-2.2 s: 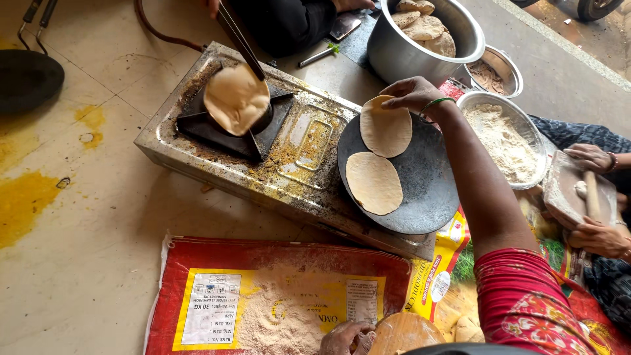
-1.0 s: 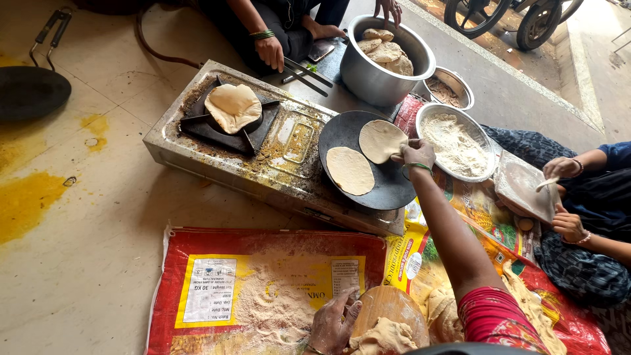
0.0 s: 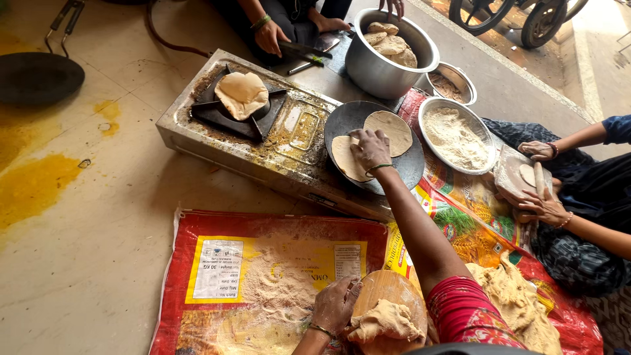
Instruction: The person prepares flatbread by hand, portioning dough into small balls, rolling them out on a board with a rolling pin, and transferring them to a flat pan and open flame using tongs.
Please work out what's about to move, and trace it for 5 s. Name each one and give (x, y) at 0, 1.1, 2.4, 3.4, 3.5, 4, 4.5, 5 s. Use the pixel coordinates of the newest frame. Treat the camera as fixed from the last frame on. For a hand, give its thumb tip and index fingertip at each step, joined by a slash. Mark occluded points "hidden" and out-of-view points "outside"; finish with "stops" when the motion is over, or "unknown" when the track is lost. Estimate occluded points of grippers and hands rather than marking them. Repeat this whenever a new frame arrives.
round flatbread: (350, 158) (359, 184) (355, 154) stops
hand-sized piece of dough: (385, 321) (385, 321) (385, 321) (387, 321) (389, 323) (371, 301) (387, 285) (380, 283)
left hand: (360, 284)/(353, 278) (360, 284)/(352, 277) (351, 290)/(350, 281) (385, 352)/(373, 315) (392, 349)/(377, 310) (372, 295)/(365, 288) (379, 323)/(380, 300) (388, 305)/(383, 262)
right hand: (351, 146)/(350, 133) (350, 153)/(363, 143) (370, 163)/(382, 149) (409, 326)/(414, 319) (399, 335)/(404, 310) (378, 290)/(379, 294) (406, 325)/(405, 293) (393, 281)/(391, 272)

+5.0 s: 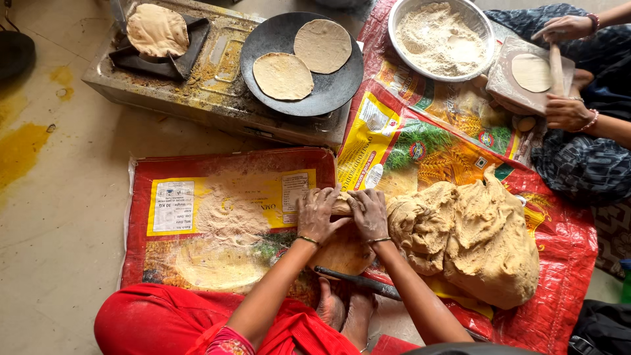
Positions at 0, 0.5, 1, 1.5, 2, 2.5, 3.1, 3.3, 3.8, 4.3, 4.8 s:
hand-sized piece of dough: (341, 204) (346, 207) (328, 215) (331, 200) (334, 234) (330, 188) (337, 245) (338, 204) (334, 230) (328, 229) (322, 222)
left hand: (348, 224)/(339, 184) (338, 207)/(338, 200) (335, 241)/(313, 200) (330, 210)/(324, 200) (319, 249)/(319, 225) (336, 187)/(324, 160) (341, 276)/(332, 243) (344, 208)/(327, 180) (326, 245)/(323, 214) (327, 241)/(318, 212) (329, 232)/(310, 199)
right hand: (351, 201)/(352, 193) (360, 211)/(355, 203) (327, 228)/(337, 201) (334, 190)/(340, 197) (341, 253)/(340, 228) (331, 182)/(336, 156) (347, 271)/(353, 240) (343, 206)/(355, 181) (336, 238)/(353, 208) (325, 235)/(336, 205) (317, 221)/(331, 193)

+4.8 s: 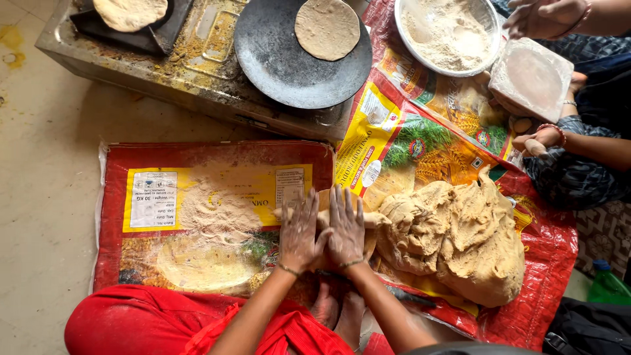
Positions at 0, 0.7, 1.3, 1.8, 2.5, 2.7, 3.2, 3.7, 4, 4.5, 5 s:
round flatbread: (327, 28) (327, 28) (327, 28) (327, 28) (336, 31) (337, 32) outside (337, 48) (345, 36) stops
hand-sized piece of dough: (325, 218) (336, 219) (331, 238) (327, 229) (322, 220) (329, 222) (325, 223) (313, 236) (302, 240) (302, 240) (313, 237)
left hand: (333, 229)/(315, 193) (352, 236)/(339, 200) (335, 267)/(326, 228) (297, 232)/(284, 196) (308, 212)/(296, 227) (310, 214)/(295, 229) (307, 215)/(294, 217) (297, 214)/(289, 196) (233, 198)/(222, 183) (210, 199)/(211, 196) (263, 201)/(265, 197)
right hand: (320, 216)/(336, 188) (340, 213)/(348, 187) (337, 248)/(352, 218) (356, 176)/(352, 165) (333, 12)/outside (332, 6)/outside (356, 10)/(358, 13) (354, 76)/(344, 74) (267, 200)/(263, 175) (234, 195)/(226, 185) (341, 224)/(331, 204)

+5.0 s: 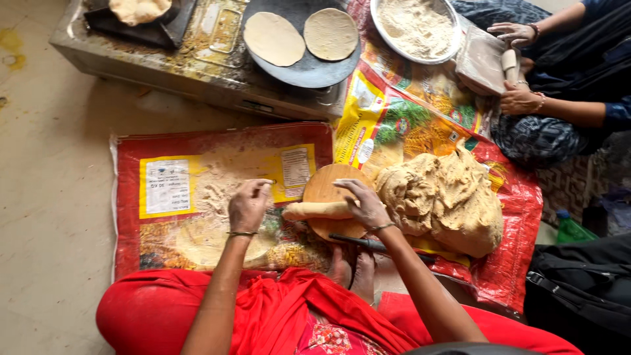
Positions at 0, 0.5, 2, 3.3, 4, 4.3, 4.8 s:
hand-sized piece of dough: (323, 210) (341, 201) (347, 195) (368, 187) (354, 164) (370, 166) (379, 181)
left hand: (270, 188)/(271, 185) (374, 205)/(372, 190) (369, 187)/(357, 160) (359, 193)/(360, 184) (364, 167)/(349, 159) (362, 176)/(354, 143) (376, 186)/(366, 179)
right hand: (345, 201)/(334, 184) (375, 203)/(376, 188) (368, 192)/(368, 179) (363, 199)/(358, 188) (367, 217)/(366, 200) (374, 176)/(384, 149) (372, 189)/(372, 174)

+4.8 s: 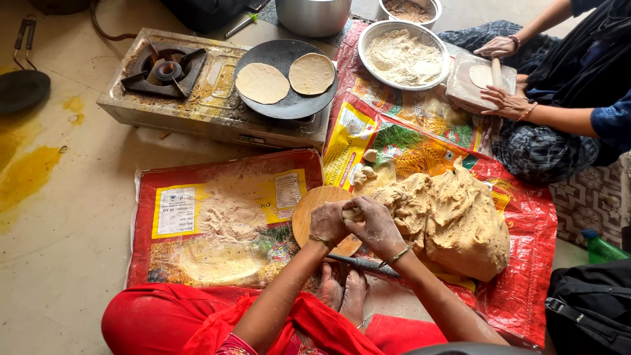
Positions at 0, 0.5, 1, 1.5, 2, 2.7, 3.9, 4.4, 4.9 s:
hand-sized piece of dough: (345, 214) (337, 205) (345, 225) (330, 199) (341, 211) (330, 205) (340, 230) (332, 217) (331, 229)
left hand: (359, 219)/(350, 211) (344, 210)/(333, 176) (354, 230)/(343, 223) (338, 206)/(330, 186) (354, 221)/(337, 196) (343, 217)/(333, 194) (342, 227)/(331, 229) (330, 227)/(331, 205) (335, 237)/(321, 197)
right hand: (342, 222)/(343, 207) (343, 210)/(350, 191) (342, 233)/(341, 215) (339, 213)/(348, 194) (340, 221)/(344, 205) (345, 227)/(348, 213) (334, 239)/(338, 228) (363, 209)/(372, 195) (332, 234)/(337, 221)

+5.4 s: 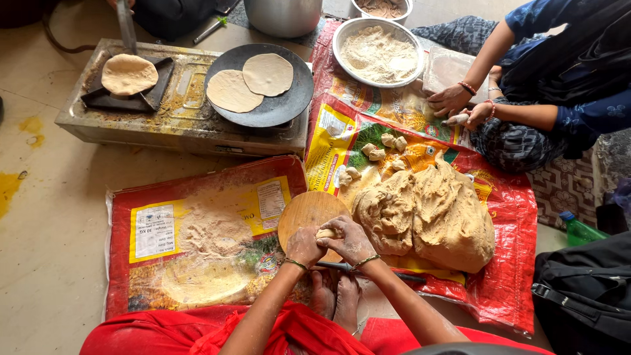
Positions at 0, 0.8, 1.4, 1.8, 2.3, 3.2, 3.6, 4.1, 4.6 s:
round flatbread: (233, 91) (233, 91) (233, 91) (225, 93) (246, 78) (242, 110) stops
hand-sized piece of dough: (323, 235) (305, 214) (290, 244) (271, 245) (278, 237) (287, 238) (283, 235) (285, 236) (273, 231)
left hand: (329, 242)/(326, 236) (318, 220)/(307, 211) (305, 249)/(306, 247) (278, 249)/(278, 248) (284, 240)/(283, 239) (293, 242)/(285, 243) (288, 239)/(285, 236) (292, 238)/(288, 238) (280, 230)/(278, 227)
right hand: (321, 242)/(322, 228) (341, 220)/(347, 201) (292, 240)/(290, 225) (199, 113)/(219, 94) (252, 63)/(259, 63) (276, 118)/(276, 113) (297, 72)/(299, 59) (289, 66)/(296, 64) (287, 55)/(292, 48)

